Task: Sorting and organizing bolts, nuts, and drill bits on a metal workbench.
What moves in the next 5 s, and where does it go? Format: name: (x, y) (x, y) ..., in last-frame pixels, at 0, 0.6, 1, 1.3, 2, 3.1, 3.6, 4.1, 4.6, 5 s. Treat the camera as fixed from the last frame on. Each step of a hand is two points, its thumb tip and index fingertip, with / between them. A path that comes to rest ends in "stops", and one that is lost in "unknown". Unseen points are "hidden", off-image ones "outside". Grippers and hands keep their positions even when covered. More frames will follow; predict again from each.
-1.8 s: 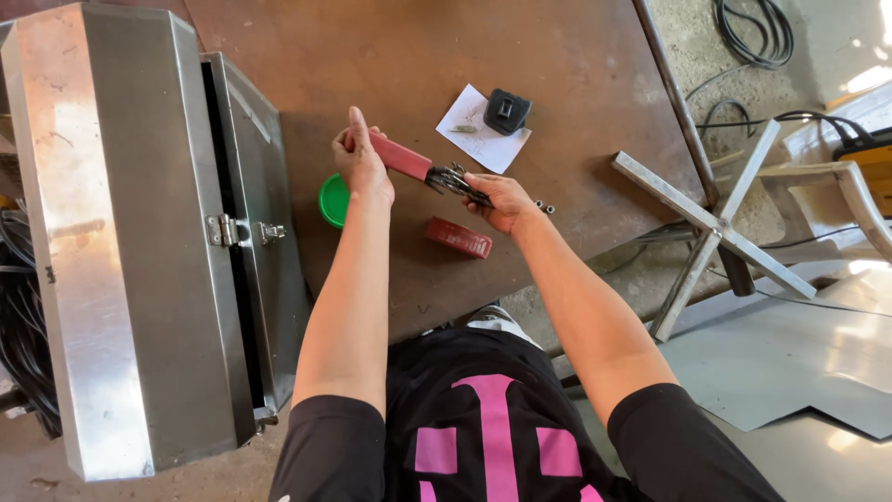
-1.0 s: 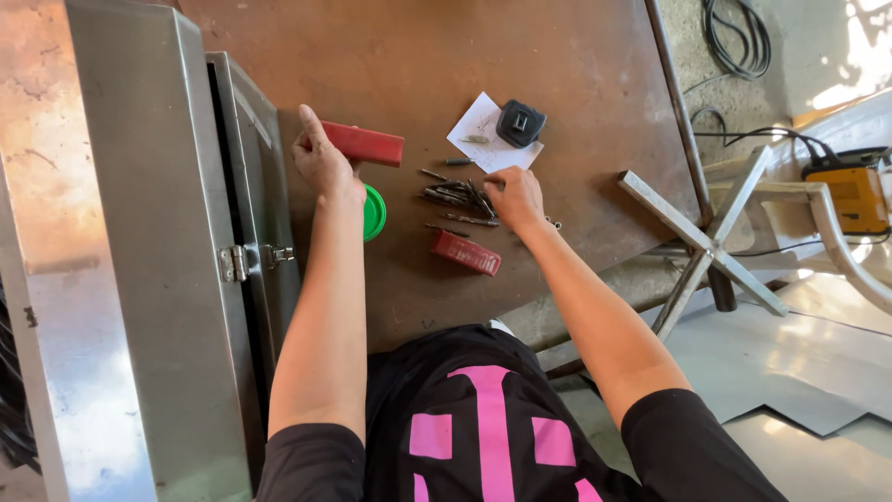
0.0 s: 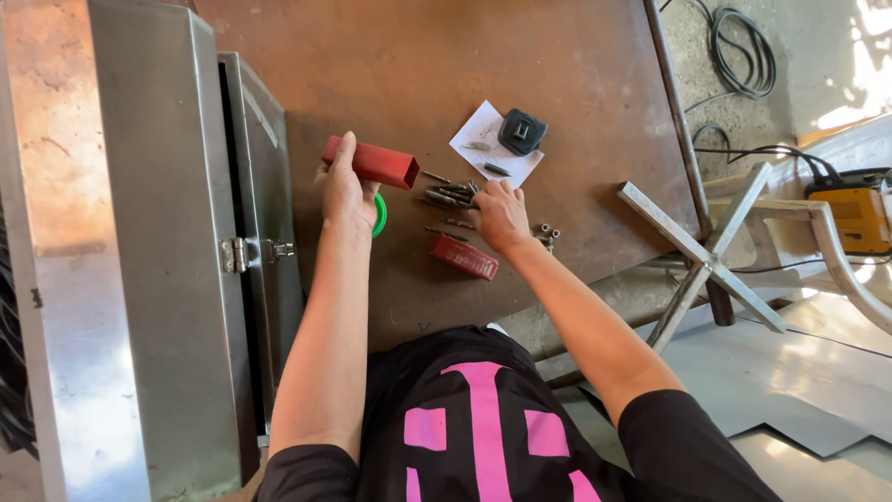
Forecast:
red plastic case body: (374, 162) (378, 148) (425, 154) (381, 171) (344, 244) (380, 306) (381, 296) stops
red case cap with white lettering: (464, 257) (464, 257) (464, 257) (460, 252) (440, 305) stops
long silver drill bit: hidden hidden hidden hidden hidden hidden hidden (499, 215) (529, 222) (531, 186)
left hand: (343, 133)/(340, 138) (347, 120)/(343, 128) (393, 120)/(401, 131) (346, 137)/(368, 151) (300, 215)/(324, 214) (341, 294)/(357, 289) (340, 287)/(359, 283) (341, 284)/(357, 280) stops
right hand: (473, 211)/(476, 200) (506, 180)/(503, 188) (492, 177)/(494, 182) (484, 247)/(493, 226) (458, 245)/(473, 234) (507, 183)/(508, 180) (485, 207)/(488, 198) (516, 222)/(507, 227) (546, 224)/(535, 227) (537, 198)/(539, 198)

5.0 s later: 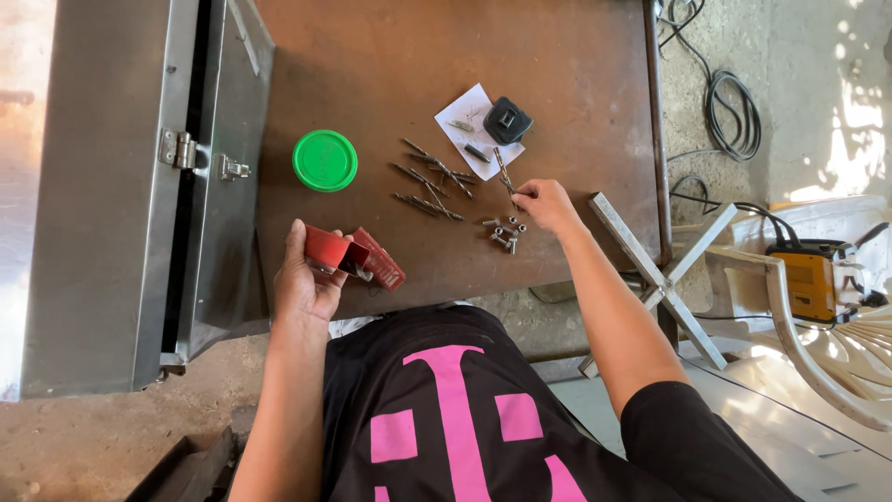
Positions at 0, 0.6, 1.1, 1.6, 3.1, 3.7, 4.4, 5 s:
red plastic case body: (332, 250) (335, 246) (341, 246) (341, 246) (373, 236) (360, 231) (392, 233) (385, 235)
thin twist drill bit: hidden hidden hidden hidden hidden (456, 198) (441, 239) hidden
left hand: (293, 225)/(312, 230) (300, 218)/(318, 226) (306, 221)/(325, 229) (306, 222)/(323, 229) (336, 214)/(351, 226) (327, 211)/(343, 227) (360, 206)/(378, 219) (350, 210)/(365, 220)
right hand: (513, 196)/(515, 198) (428, 214)/(441, 199) (436, 215)/(441, 207) (441, 211)/(446, 210) (436, 196)/(434, 187) (484, 208)/(485, 208) (471, 241)/(468, 243) (433, 237)/(434, 225)

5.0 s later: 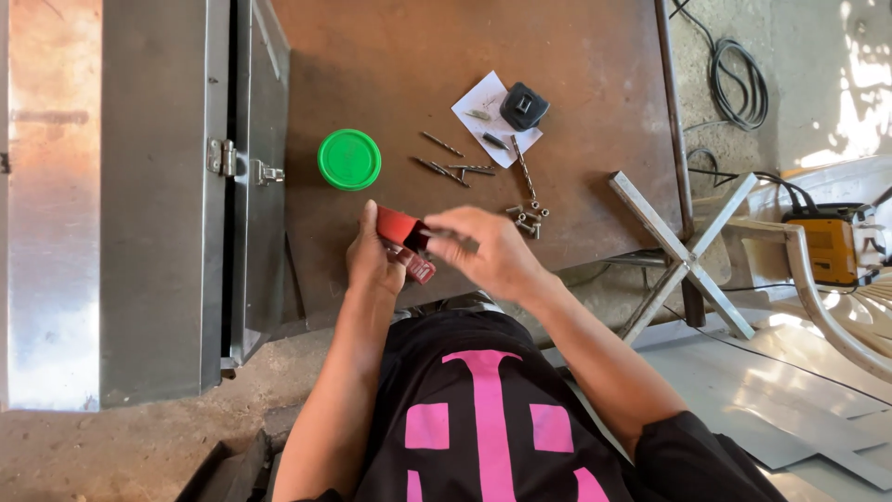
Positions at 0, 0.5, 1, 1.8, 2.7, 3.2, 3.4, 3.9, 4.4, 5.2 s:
red plastic case body: (400, 227) (377, 238) (384, 229) (386, 243) (378, 236) (371, 225) (390, 221) (398, 221) (379, 225) (356, 229)
red case cap with white lettering: (417, 266) (417, 266) (417, 266) (417, 266) (417, 266) (417, 266) (417, 266) (417, 266) (417, 266) (426, 234)
bunch of drill bits: (452, 167) (452, 167) (452, 167) (452, 167) (435, 161) (416, 234) (418, 228) hidden hidden hidden
dark twist drill bit: (472, 169) (475, 170) (467, 216) hidden hidden hidden hidden hidden hidden hidden
short dark drill bit: hidden hidden hidden hidden hidden hidden hidden (441, 225) (434, 200) hidden
left hand: (365, 204)/(380, 214) (343, 218)/(359, 229) (351, 208)/(364, 216) (356, 221)/(369, 229) (346, 214)/(359, 225) (341, 205)/(349, 211) (359, 203)/(364, 207) (362, 203)/(378, 212) (345, 210)/(366, 218) (320, 215)/(343, 219)
right hand: (454, 224)/(455, 213) (485, 185)/(491, 171) (478, 216)/(481, 206) (459, 150)/(465, 142) (447, 177)/(455, 167) (442, 239)/(447, 233) (425, 239)/(436, 233) (444, 223)/(447, 211) (435, 202)/(440, 200) (433, 257)/(443, 229)

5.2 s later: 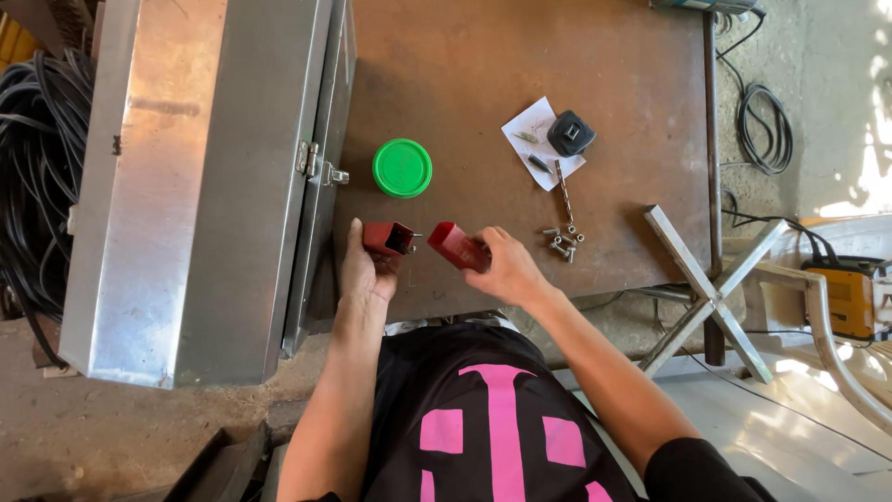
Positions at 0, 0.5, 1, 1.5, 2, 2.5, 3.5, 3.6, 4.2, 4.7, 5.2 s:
red plastic case body: (386, 238) (404, 227) (395, 236) (411, 239) (404, 234) (393, 241) (394, 234) (383, 231) (365, 221) stops
red case cap with white lettering: (459, 248) (480, 252) (467, 256) (483, 257) (481, 258) (472, 256) (432, 263) (418, 266) (392, 256) stops
long silver drill bit: (564, 192) (564, 192) (564, 192) (564, 192) (564, 192) (564, 192) (564, 192) (564, 192) (584, 211) (634, 283) (628, 266)
silver hex bolt: hidden hidden hidden hidden hidden hidden hidden hidden hidden (551, 216) (571, 214)
left hand: (353, 223)/(374, 228) (377, 206)/(389, 214) (371, 216)/(375, 224) (382, 215)/(395, 229) (382, 213)/(382, 218) (365, 222)/(368, 227) (408, 231)/(385, 228) (406, 230)/(371, 221) (504, 227)/(498, 221) (546, 223)/(543, 223) (564, 217)/(572, 217)
right hand: (465, 271)/(476, 245) (486, 274)/(489, 242) (475, 275)/(482, 243) (486, 281)/(487, 243) (484, 276)/(492, 241) (470, 276)/(479, 243) (475, 247)/(484, 227) (517, 219)/(525, 214) (574, 232)/(568, 238) (590, 306)/(581, 304) (583, 297)/(574, 292)

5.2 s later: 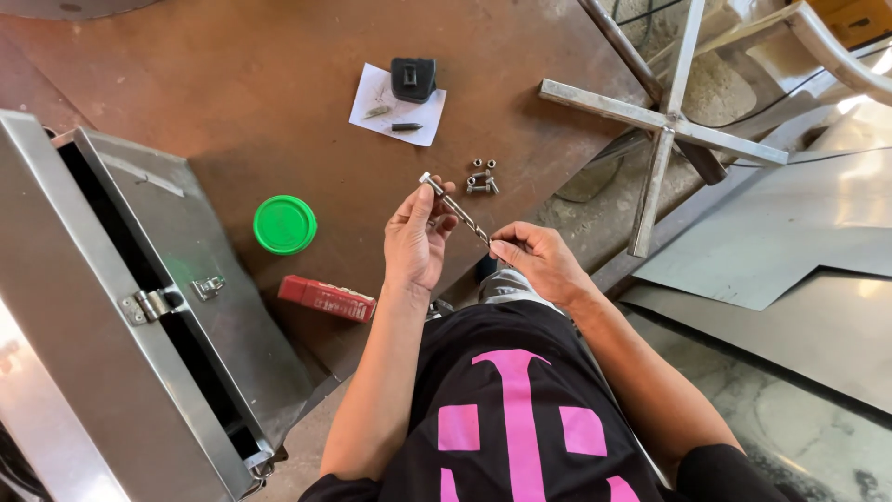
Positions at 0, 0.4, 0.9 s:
long silver drill bit: (467, 220) (459, 222) (428, 212)
silver hex bolt: (431, 183) (420, 187) (387, 218)
left hand: (424, 190)/(436, 183) (416, 195)/(425, 187) (391, 216)/(387, 223)
right hand: (497, 245)/(490, 245) (486, 242)/(480, 243) (448, 229)/(452, 224)

